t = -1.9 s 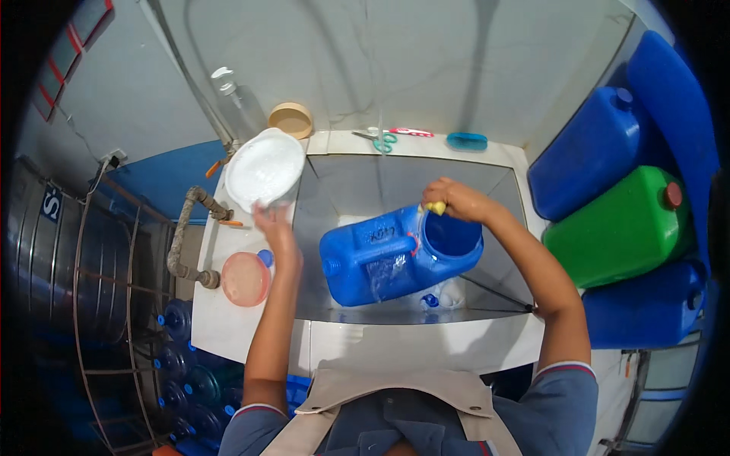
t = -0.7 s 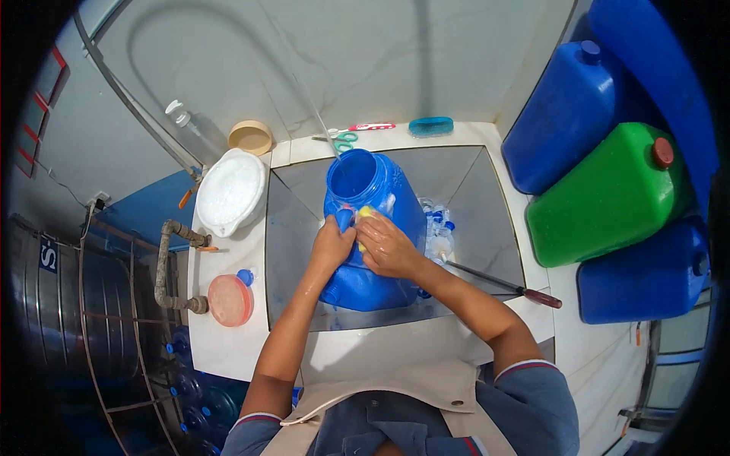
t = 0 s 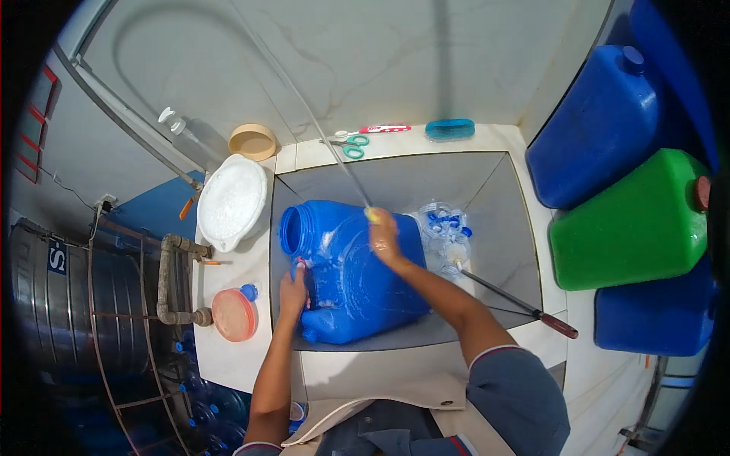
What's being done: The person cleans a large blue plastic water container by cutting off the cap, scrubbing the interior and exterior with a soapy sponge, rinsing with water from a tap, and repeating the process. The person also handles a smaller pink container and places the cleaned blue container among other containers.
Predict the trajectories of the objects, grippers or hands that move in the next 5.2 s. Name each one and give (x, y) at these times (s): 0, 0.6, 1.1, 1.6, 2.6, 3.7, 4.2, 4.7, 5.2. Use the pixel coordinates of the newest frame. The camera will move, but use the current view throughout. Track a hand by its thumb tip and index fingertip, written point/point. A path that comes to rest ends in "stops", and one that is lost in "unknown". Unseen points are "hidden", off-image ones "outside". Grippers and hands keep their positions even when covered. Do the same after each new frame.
large blue plastic water container: (354, 274) (354, 274) (378, 274) (375, 293) (427, 266) (389, 256) (428, 288) (418, 277) (395, 261)
yellow and green sponge: (372, 214) (395, 260) (422, 217) (391, 233) (310, 272) (310, 272) (350, 250) (315, 227) (240, 176)
left hand: (300, 265)/(302, 277) (287, 265)/(300, 284) (320, 306)/(312, 310) (349, 310)/(328, 304) (453, 254)/(438, 241) (375, 205)/(376, 203) (364, 252)/(363, 246) (357, 251)/(357, 252) (238, 184)/(233, 178)
right hand: (371, 233)/(370, 221) (383, 259)/(391, 241) (414, 223)/(410, 220) (392, 251)/(385, 250) (417, 208)/(419, 212) (352, 189)/(356, 191) (460, 304)/(455, 276) (448, 307)/(442, 279) (383, 247)/(390, 229)

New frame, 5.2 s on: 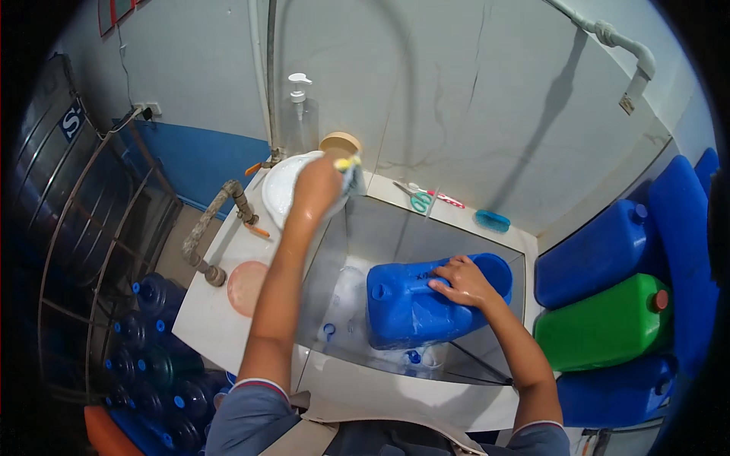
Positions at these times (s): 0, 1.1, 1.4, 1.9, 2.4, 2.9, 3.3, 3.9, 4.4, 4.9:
large blue plastic water container: (431, 302) (424, 305) (408, 294) (393, 286) (415, 279) (424, 287) (411, 287) (392, 293) (391, 294) (414, 279)
yellow and green sponge: (349, 172) (291, 176) stops
left hand: (338, 176)/(333, 168) (416, 264)/(410, 248) (399, 271)/(387, 261) (379, 272)/(369, 265) (416, 251)/(412, 232) (426, 280)/(439, 267) (395, 267)/(403, 258) (362, 276)/(348, 271) (370, 270)/(359, 271) (419, 252)/(417, 230)
right hand: (431, 287)/(434, 276) (423, 270)/(421, 267) (421, 203)/(417, 207) (425, 208)/(417, 211) (421, 199)/(416, 204) (421, 198)/(417, 201) (421, 209)/(416, 214) (420, 209)/(415, 212) (416, 208)/(408, 210) (407, 210)/(400, 211)

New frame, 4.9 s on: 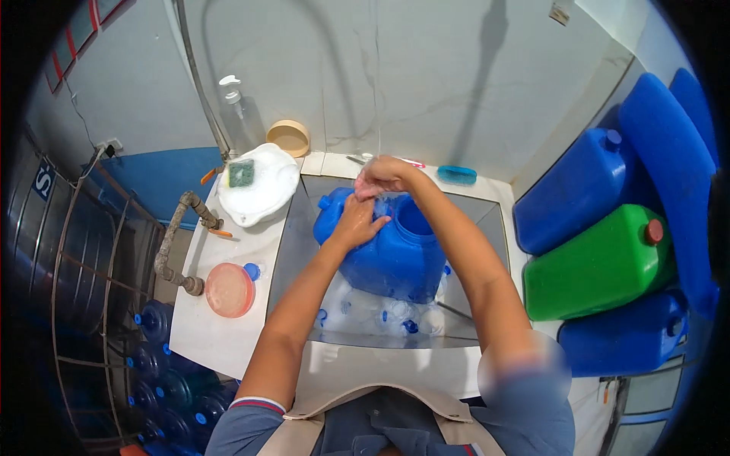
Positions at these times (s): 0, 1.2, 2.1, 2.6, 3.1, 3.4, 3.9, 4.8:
large blue plastic water container: (386, 249) (364, 263) (382, 256) (384, 270) (339, 219) (314, 205) (327, 233) (410, 228)
left hand: (385, 220)/(379, 198) (346, 247)/(341, 254) (376, 217)/(364, 222) (329, 257)/(339, 260) (266, 303)/(288, 294) (213, 319)/(238, 297) (225, 326)/(247, 309) (268, 223)/(271, 133)
right hand: (363, 180)/(357, 182) (370, 172)/(367, 179) (370, 166)/(365, 169) (375, 236)/(377, 203) (348, 84)/(372, 74) (354, 73)/(380, 67) (349, 97)/(372, 90) (454, 221)/(437, 215)

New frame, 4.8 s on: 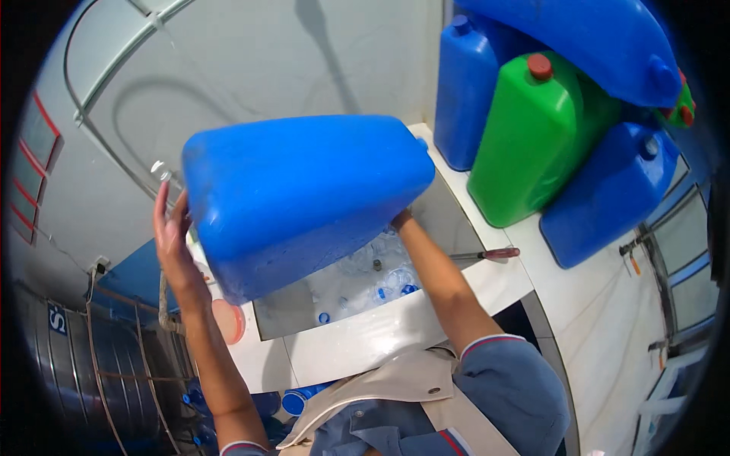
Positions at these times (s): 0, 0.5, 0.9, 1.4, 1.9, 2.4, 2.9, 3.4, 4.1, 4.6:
large blue plastic water container: (306, 199) (338, 159) (333, 210) (333, 246) (325, 255) (329, 230) (328, 243) (323, 248) (329, 245) (260, 204)
left hand: (167, 224)/(164, 184) (310, 64)/(304, 38) (229, 210)/(223, 204) (314, 244)/(303, 239) (302, 258)/(288, 255) (310, 213)/(300, 202) (323, 220)/(313, 215) (294, 231)/(298, 240) (306, 215)/(315, 230) (265, 278)/(281, 276)
right hand: (368, 178)/(355, 181) (376, 186)/(363, 187) (386, 156)/(393, 148) (304, 201)/(303, 198) (295, 177)/(292, 184) (282, 175)/(282, 182) (280, 169)/(279, 172) (287, 179)/(284, 186) (317, 220)/(303, 202) (209, 144)/(211, 118)

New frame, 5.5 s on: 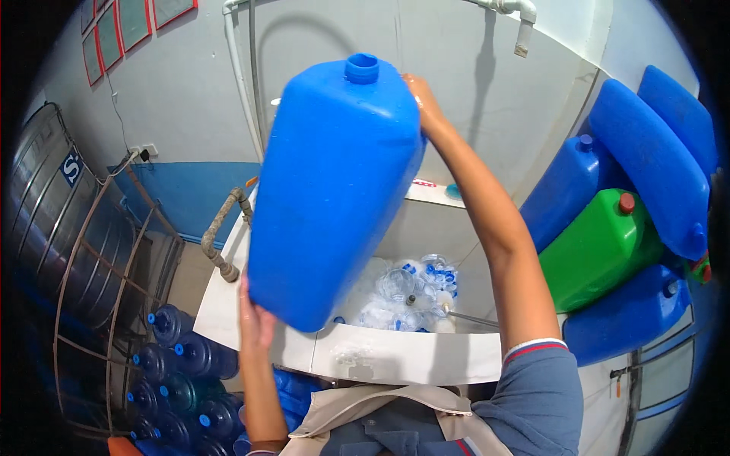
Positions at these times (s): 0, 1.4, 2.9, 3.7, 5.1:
large blue plastic water container: (333, 188) (352, 205) (447, 212) (491, 212) (482, 214)
orange valve lever: (263, 227) (263, 227) (263, 227) (252, 216) (248, 215)
left hand: (241, 283)/(261, 272) (253, 285)/(272, 274) (350, 145)/(352, 133) (238, 195)/(240, 200) (234, 195)/(239, 203)
right hand: (373, 95)/(387, 94) (384, 109)/(395, 110) (472, 240)/(466, 236) (446, 261)/(440, 254) (445, 263)/(439, 254)

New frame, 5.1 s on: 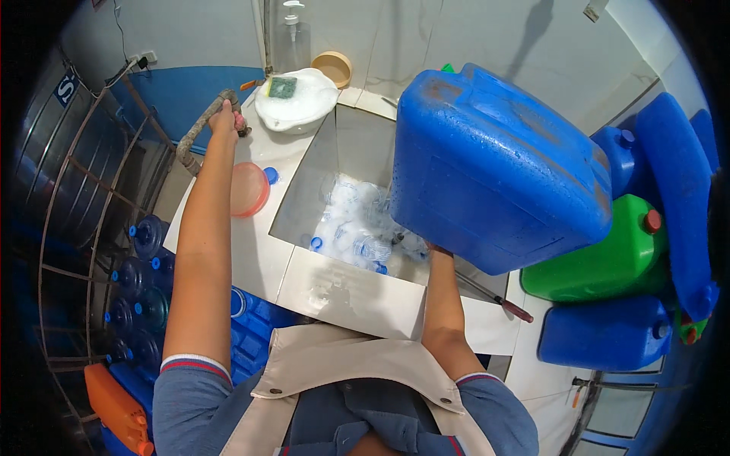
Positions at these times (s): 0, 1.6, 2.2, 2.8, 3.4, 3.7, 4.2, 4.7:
large blue plastic water container: (496, 169) (497, 130) (416, 188) (411, 189) (392, 179) (347, 147) (318, 178) (333, 180)
teal scrub brush: (479, 136) (479, 136) (479, 136) (479, 136) (479, 138) (450, 140) hidden hidden
orange valve lever: (238, 121) (246, 136) stops
left hand: (227, 98)/(231, 108) (338, 116)/(348, 116) (367, 108)/(356, 71) (414, 156)/(414, 142) (342, 168)/(341, 153) (226, 147)/(231, 139) (214, 193)/(214, 193) (228, 196)/(229, 197)
right hand: (445, 208)/(440, 198) (454, 197)/(450, 186) (498, 194)/(517, 187) (408, 108)/(403, 114) (474, 134)/(475, 127) (444, 121)/(441, 127) (404, 138)/(399, 141) (415, 137)/(413, 140)

